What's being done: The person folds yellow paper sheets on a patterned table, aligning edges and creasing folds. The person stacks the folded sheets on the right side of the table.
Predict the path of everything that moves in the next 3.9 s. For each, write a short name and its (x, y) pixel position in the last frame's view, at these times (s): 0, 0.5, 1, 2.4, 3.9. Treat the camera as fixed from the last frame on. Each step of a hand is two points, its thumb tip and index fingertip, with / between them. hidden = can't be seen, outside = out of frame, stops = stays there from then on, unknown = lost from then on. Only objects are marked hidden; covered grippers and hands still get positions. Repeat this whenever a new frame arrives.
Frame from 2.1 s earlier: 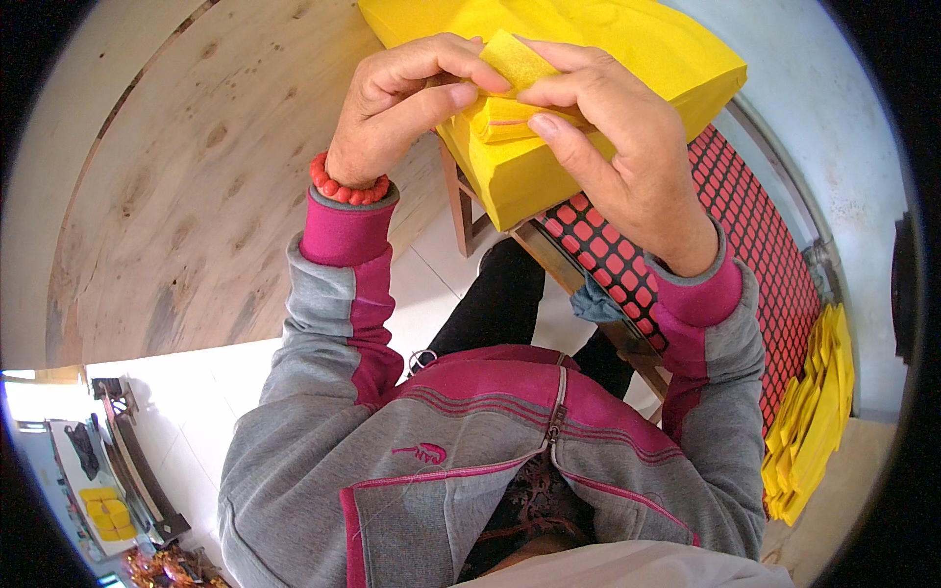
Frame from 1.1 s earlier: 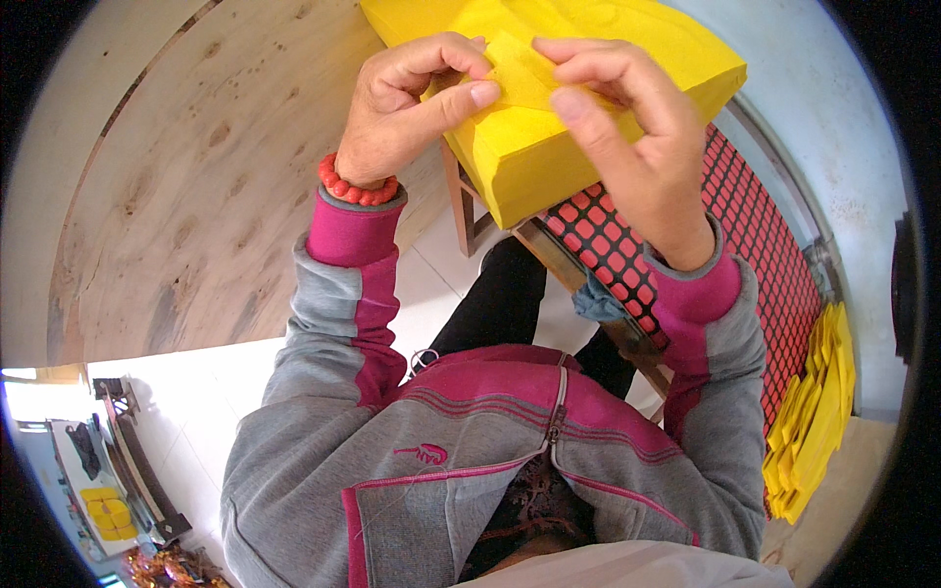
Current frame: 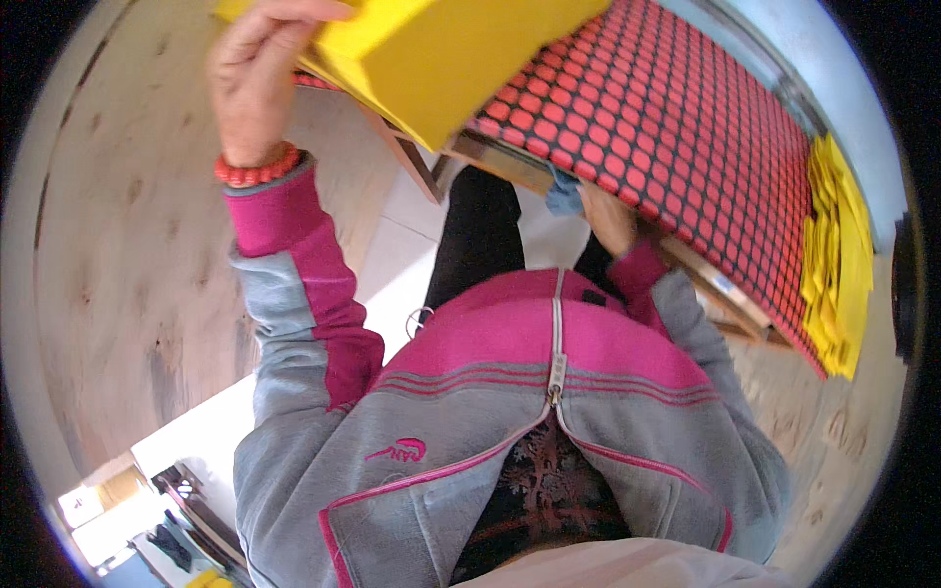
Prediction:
bunch of large yellow paper sheets: (375, 18) outside outside stops
left hand: (279, 31)/(304, 13) (320, 22)/(366, 7) (311, 41)/(365, 16) (327, 44)/(340, 29) (316, 35)/(331, 19)
right hand: (582, 181)/(582, 158) (559, 235)/(563, 219) (421, 15)/outside (412, 14)/outside (403, 22)/(407, 3)

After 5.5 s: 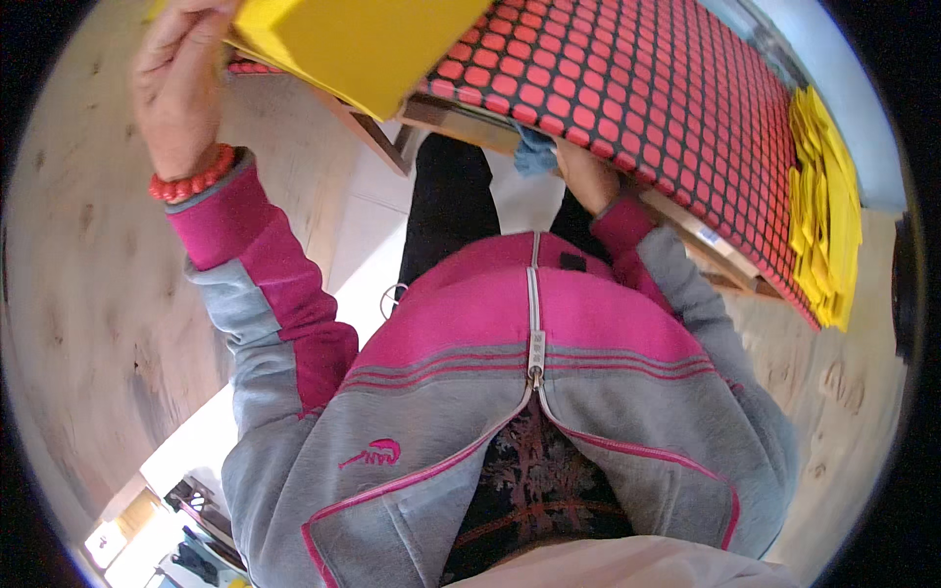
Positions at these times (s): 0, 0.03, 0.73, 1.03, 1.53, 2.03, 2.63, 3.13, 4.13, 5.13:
bunch of large yellow paper sheets: (272, 9) (276, 9) outside outside outside outside outside outside outside outside
left hand: (192, 26)/outside (196, 25)/outside (249, 5)/outside (250, 5)/outside (235, 32)/outside (261, 23)/(264, 11) (241, 4)/outside (261, 1)/outside outside (238, 25)/(249, 5)
right hand: (552, 152)/(546, 123) (553, 150)/(547, 119) (548, 164)/(551, 138) (529, 229)/(529, 206) outside outside outside outside outside outside

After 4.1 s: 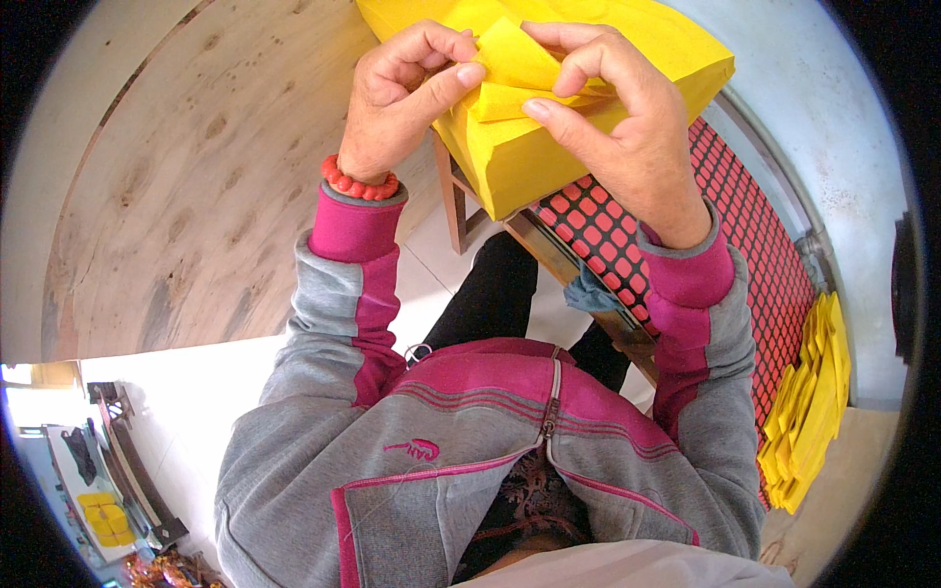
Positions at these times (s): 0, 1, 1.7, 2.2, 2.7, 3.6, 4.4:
bunch of large yellow paper sheets: (518, 56) (511, 50) (511, 51) (512, 51) (511, 52) (511, 53) (451, 77)
left hand: (472, 74)/(475, 67) (447, 85)/(466, 77) (453, 62)/(452, 49) (448, 99)/(474, 84) (459, 99)/(470, 89) (465, 74)/(464, 66) (405, 46)/(428, 29)
right hand: (541, 101)/(551, 77) (534, 111)/(546, 90) (537, 113)/(543, 88) (534, 111)/(542, 92) (534, 111)/(549, 91) (530, 95)/(545, 76) (581, 222)/(581, 180)

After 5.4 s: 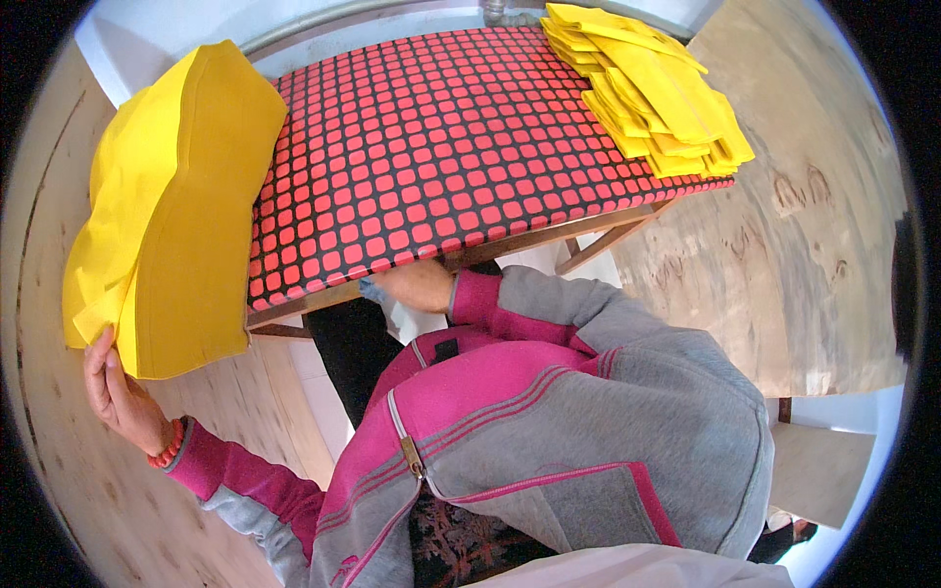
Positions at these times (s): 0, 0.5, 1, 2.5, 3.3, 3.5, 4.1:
bunch of large yellow paper sheets: (135, 198) (125, 214) (90, 299) (106, 311) stops
left hand: (105, 354)/(105, 333) (119, 350)/(118, 330) (119, 341)/(125, 319) (129, 354)/(127, 341) (111, 343)/(111, 336) (111, 344)/(108, 338) (130, 359)/(125, 343)
right hand: (378, 282)/(359, 266) (241, 432)/(225, 368) (155, 324)/(131, 318) (140, 314)/(134, 303) stops

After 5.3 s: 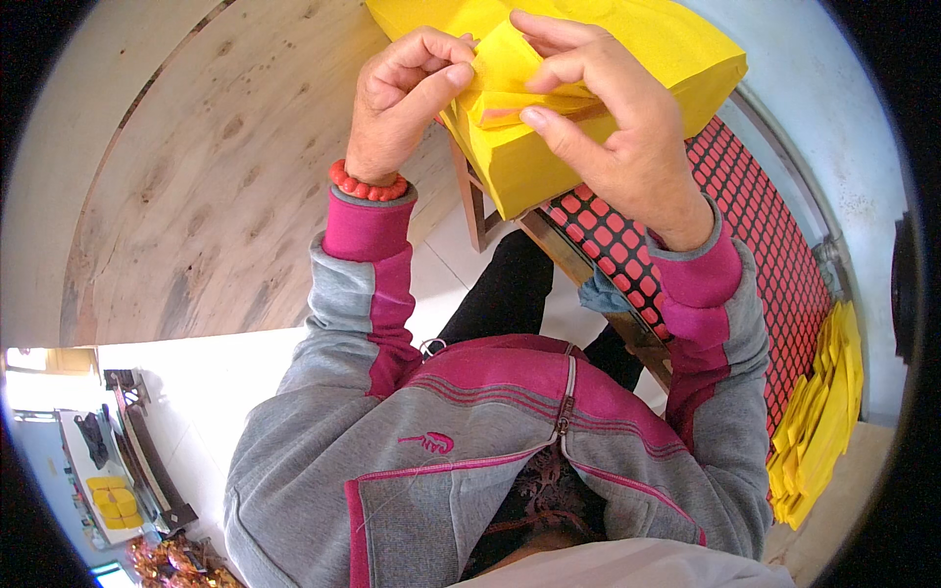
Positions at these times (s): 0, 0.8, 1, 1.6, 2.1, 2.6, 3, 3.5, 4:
bunch of large yellow paper sheets: (507, 56) (510, 54) (530, 59) (476, 31) (571, 27) (575, 28) (537, 45) (516, 52) (513, 51)
left hand: (458, 74)/(470, 67) (464, 89)/(492, 92) (456, 86)/(489, 81) (432, 57)/(462, 52) (407, 56)/(429, 55) (414, 62)/(437, 58) (455, 81)/(498, 85) (452, 80)/(502, 83) (440, 86)/(482, 76)
right hand: (540, 104)/(548, 84) (535, 110)/(541, 83) (573, 66)/(561, 52) (578, 306)/(584, 293) (610, 279)/(615, 261) (537, 365)/(563, 335) (585, 79)/(590, 52) (551, 122)/(543, 95) (550, 103)/(552, 90)

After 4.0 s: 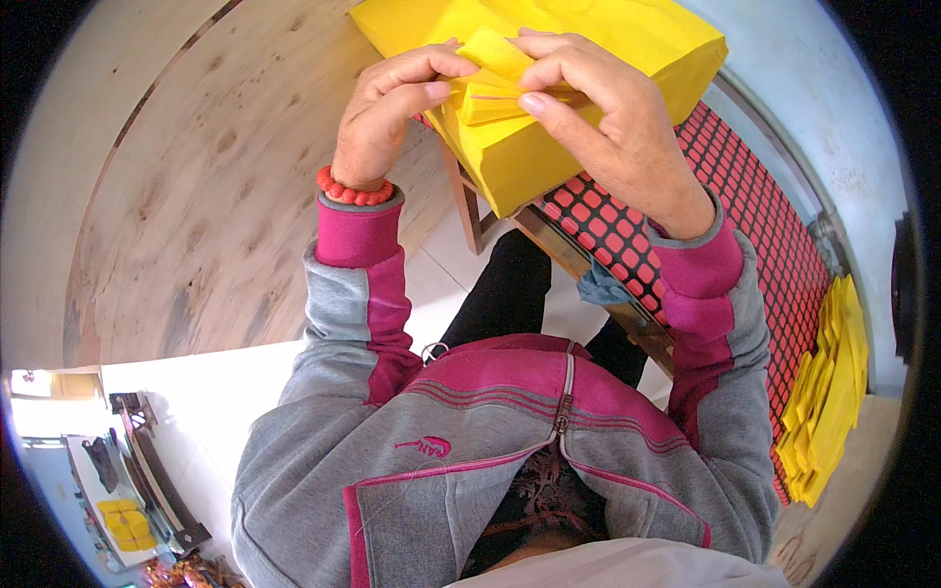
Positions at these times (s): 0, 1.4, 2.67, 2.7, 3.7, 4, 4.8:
bunch of large yellow paper sheets: (497, 51) (499, 57) (495, 58) (495, 58) (494, 54) (499, 51) (445, 55)
left hand: (428, 90)/(468, 78) (454, 78)/(446, 71) (454, 102)/(452, 98) (454, 101)/(451, 97) (455, 93)/(451, 73) (447, 79)/(425, 57) (407, 57)/(424, 42)
right hand: (536, 99)/(538, 87) (536, 99)/(542, 82) (534, 104)/(538, 94) (534, 104)/(538, 94) (529, 92)/(534, 80) (531, 86)/(539, 72) (576, 313)/(578, 300)

